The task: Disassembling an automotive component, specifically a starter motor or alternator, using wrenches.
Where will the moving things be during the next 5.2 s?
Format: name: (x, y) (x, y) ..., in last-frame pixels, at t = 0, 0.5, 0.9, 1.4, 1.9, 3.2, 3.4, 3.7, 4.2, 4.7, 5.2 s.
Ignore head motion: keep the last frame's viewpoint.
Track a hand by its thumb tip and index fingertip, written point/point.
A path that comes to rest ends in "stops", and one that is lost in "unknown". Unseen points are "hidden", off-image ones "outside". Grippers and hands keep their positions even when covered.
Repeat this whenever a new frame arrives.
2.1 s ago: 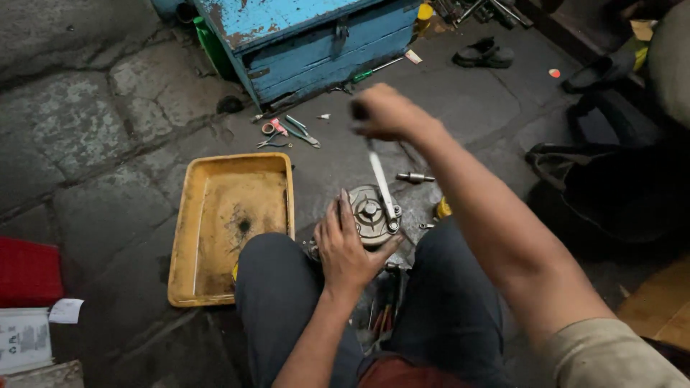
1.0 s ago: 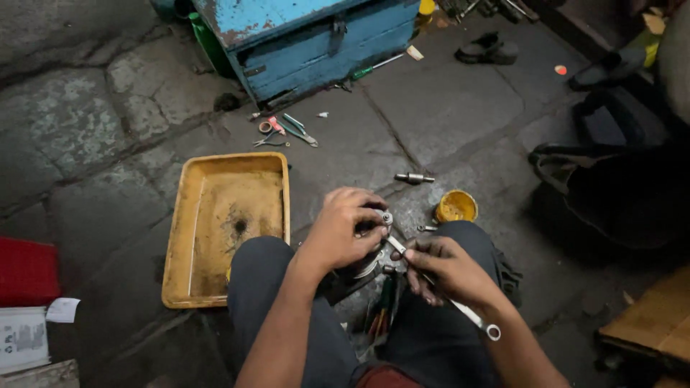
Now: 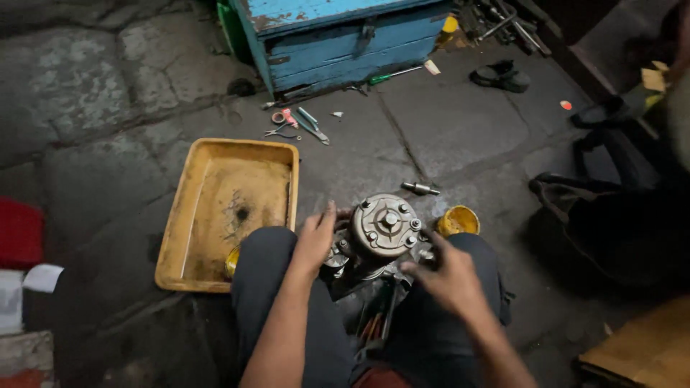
long silver ring wrench: hidden hidden hidden (461, 164) (444, 154) (415, 125) (414, 138) (456, 171) (462, 195) (437, 152) (479, 258)
metal starter motor: (377, 235) (368, 232) (372, 237) (374, 235) (372, 234) hidden hidden (389, 231) stops
left hand: (330, 204)/(345, 210) (324, 247)/(331, 273) (335, 261)/(333, 249) (334, 216)/(340, 205) (333, 217)/(348, 207) unknown
right hand: (402, 263)/(422, 229) (397, 246)/(399, 214) (416, 236)/(410, 225) (419, 213)/(424, 198) (419, 209)/(421, 204) (405, 173)/(402, 171) (409, 188)/(406, 189) (420, 215)/(420, 211) (425, 198)/(435, 205) (427, 201)/(425, 204) (420, 205)/(427, 225)

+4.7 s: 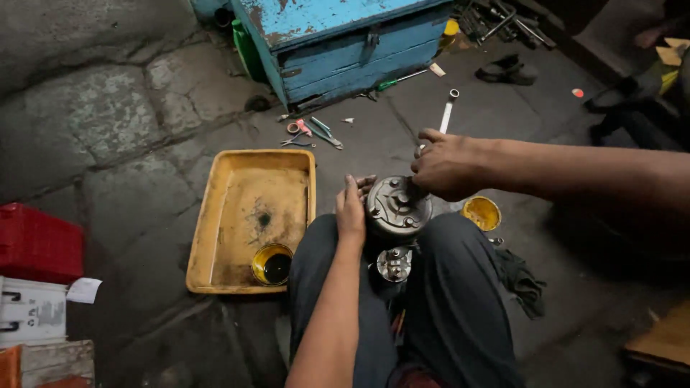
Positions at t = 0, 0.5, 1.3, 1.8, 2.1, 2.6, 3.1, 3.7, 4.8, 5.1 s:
long silver ring wrench: (440, 140) (487, 237) (455, 132) (497, 200) (496, 213) (456, 135) (462, 147) (469, 130) (497, 189) (458, 123)
metal starter motor: (397, 218) (397, 222) (402, 221) (401, 219) (404, 217) (409, 225) (413, 221) (417, 216) (422, 211) (420, 210)
left hand: (347, 176)/(372, 179) (340, 173)/(365, 176) (355, 162)/(370, 168) (352, 162)/(368, 167) (350, 158)/(367, 164) (377, 160)/(382, 165) (389, 161)/(393, 170) (390, 158)/(393, 164) (392, 154)/(394, 159) (391, 154)/(394, 159)
right hand: (433, 186)/(432, 190) (427, 190)/(436, 210) (443, 189)/(447, 183) (439, 189)/(450, 195) (433, 183)/(449, 197) (435, 193)/(433, 188) (435, 188)/(443, 190) (438, 181)/(445, 177) stops

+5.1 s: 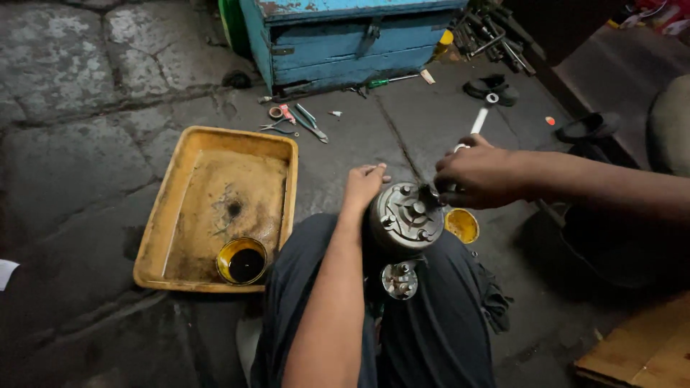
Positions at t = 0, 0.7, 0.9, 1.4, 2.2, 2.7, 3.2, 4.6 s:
long silver ring wrench: (470, 142) (476, 220) (474, 215) (440, 147) (442, 153) (485, 264) (478, 172) (484, 164)
metal starter motor: (406, 225) (376, 238) (378, 236) (389, 238) stops
left hand: (383, 165)/(384, 170) (363, 175)/(365, 177) (364, 174)/(366, 178) (371, 177)/(372, 180) stops
right hand: (446, 200)/(447, 194) (425, 206)/(435, 216) (430, 210)/(436, 218) (452, 210)/(443, 208) (434, 210)/(438, 189) (446, 222)/(444, 224) (447, 205)/(447, 206) (451, 197)/(454, 202)

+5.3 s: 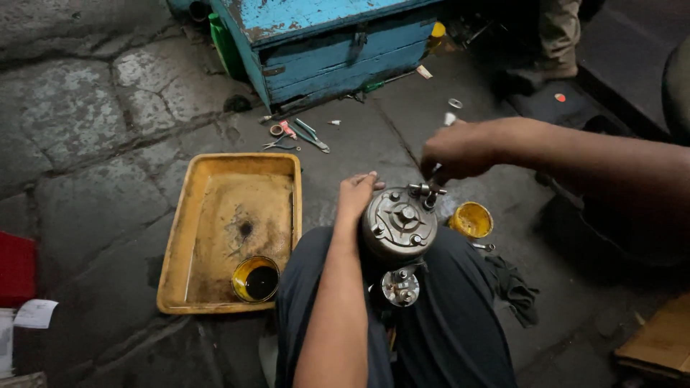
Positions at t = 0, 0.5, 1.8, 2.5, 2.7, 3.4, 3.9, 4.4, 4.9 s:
long silver ring wrench: (443, 149) (492, 250) (483, 210) (476, 158) (460, 149) (458, 148) (430, 159) (461, 174) (482, 251)
left hand: (374, 173)/(377, 178) (371, 173)/(375, 177) (370, 171)/(374, 175) (367, 169)/(371, 172) (367, 168)/(374, 165) (425, 206)/(418, 195) (407, 201)/(399, 196) (409, 197)/(410, 197) (412, 199)/(410, 197)
right hand: (440, 185)/(433, 186) (438, 212)/(443, 216) (435, 200)/(444, 212) (436, 187)/(442, 175) (432, 190)/(434, 173) (441, 196)/(420, 158) (445, 154)/(424, 160) (459, 162)/(443, 181) (480, 231)/(449, 219)

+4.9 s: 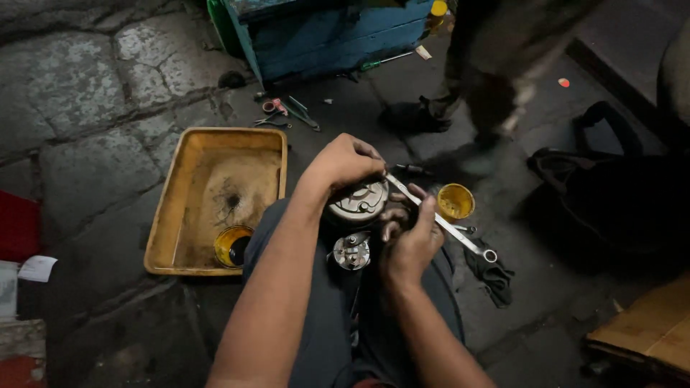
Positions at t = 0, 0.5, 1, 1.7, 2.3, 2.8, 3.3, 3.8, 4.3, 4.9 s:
long silver ring wrench: (438, 218) (409, 143) (426, 142) (446, 203) (422, 224) (393, 263) (409, 202) (411, 175) (445, 201) (444, 215)
metal starter motor: (356, 207) (360, 206) (359, 207) (358, 212) (359, 210) (364, 206) (337, 212) (349, 198) (349, 203) (346, 207)
left hand: (379, 168)/(379, 167) (383, 170)/(381, 166) (382, 171)/(381, 170) (382, 172)/(379, 171) (338, 141)/(365, 172) (346, 157)/(367, 176) (295, 210)/(281, 202) (314, 214)/(308, 202) (293, 196)/(311, 184) (280, 182)/(310, 175)
right hand: (436, 198)/(411, 187) (421, 117)/(409, 137) (426, 131)/(409, 150) (444, 188)/(419, 186) (421, 205)/(411, 190) (393, 244)/(389, 226) (407, 187)/(387, 182) (408, 161)/(389, 168) (449, 186)/(429, 189) (435, 204)/(430, 195)

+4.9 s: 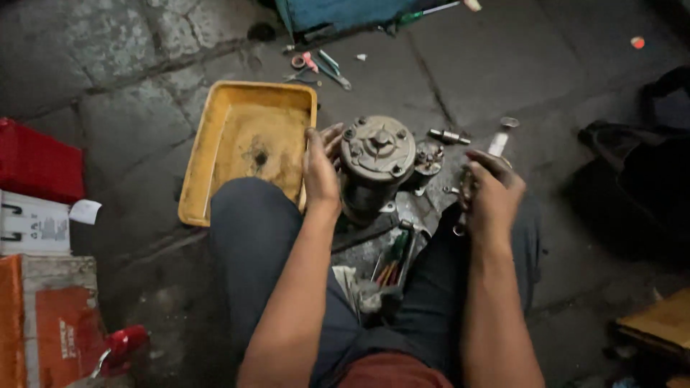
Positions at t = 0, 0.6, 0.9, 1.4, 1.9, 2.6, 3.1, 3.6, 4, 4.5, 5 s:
long silver ring wrench: (485, 175) (404, 205) (395, 200) (392, 203) (390, 208) (447, 156) (468, 183) (448, 181) (444, 210) (434, 227) (463, 222)
metal starter motor: (377, 162) (371, 147) (364, 147) (360, 152) (355, 155) (359, 171) (359, 171) (372, 175) (371, 182) (373, 172) (368, 162)
left hand: (308, 131)/(340, 126) (337, 154)/(346, 151) (331, 154)/(339, 151) (326, 159)/(333, 154) (334, 159)/(330, 150) (290, 162)/(299, 152) (280, 154)/(295, 136) (297, 163)/(324, 143) (304, 140)/(340, 139) (292, 125)/(338, 119) (313, 127)/(320, 123)
right hand: (476, 162)/(471, 152) (413, 149)/(396, 168) (418, 155)/(397, 176) (407, 153)/(393, 174) (404, 158)/(389, 175) (443, 147)/(455, 135) (452, 160)/(447, 160) (431, 154)/(426, 172) (429, 201)/(431, 217) (418, 229)/(419, 222) (447, 211)/(441, 212)

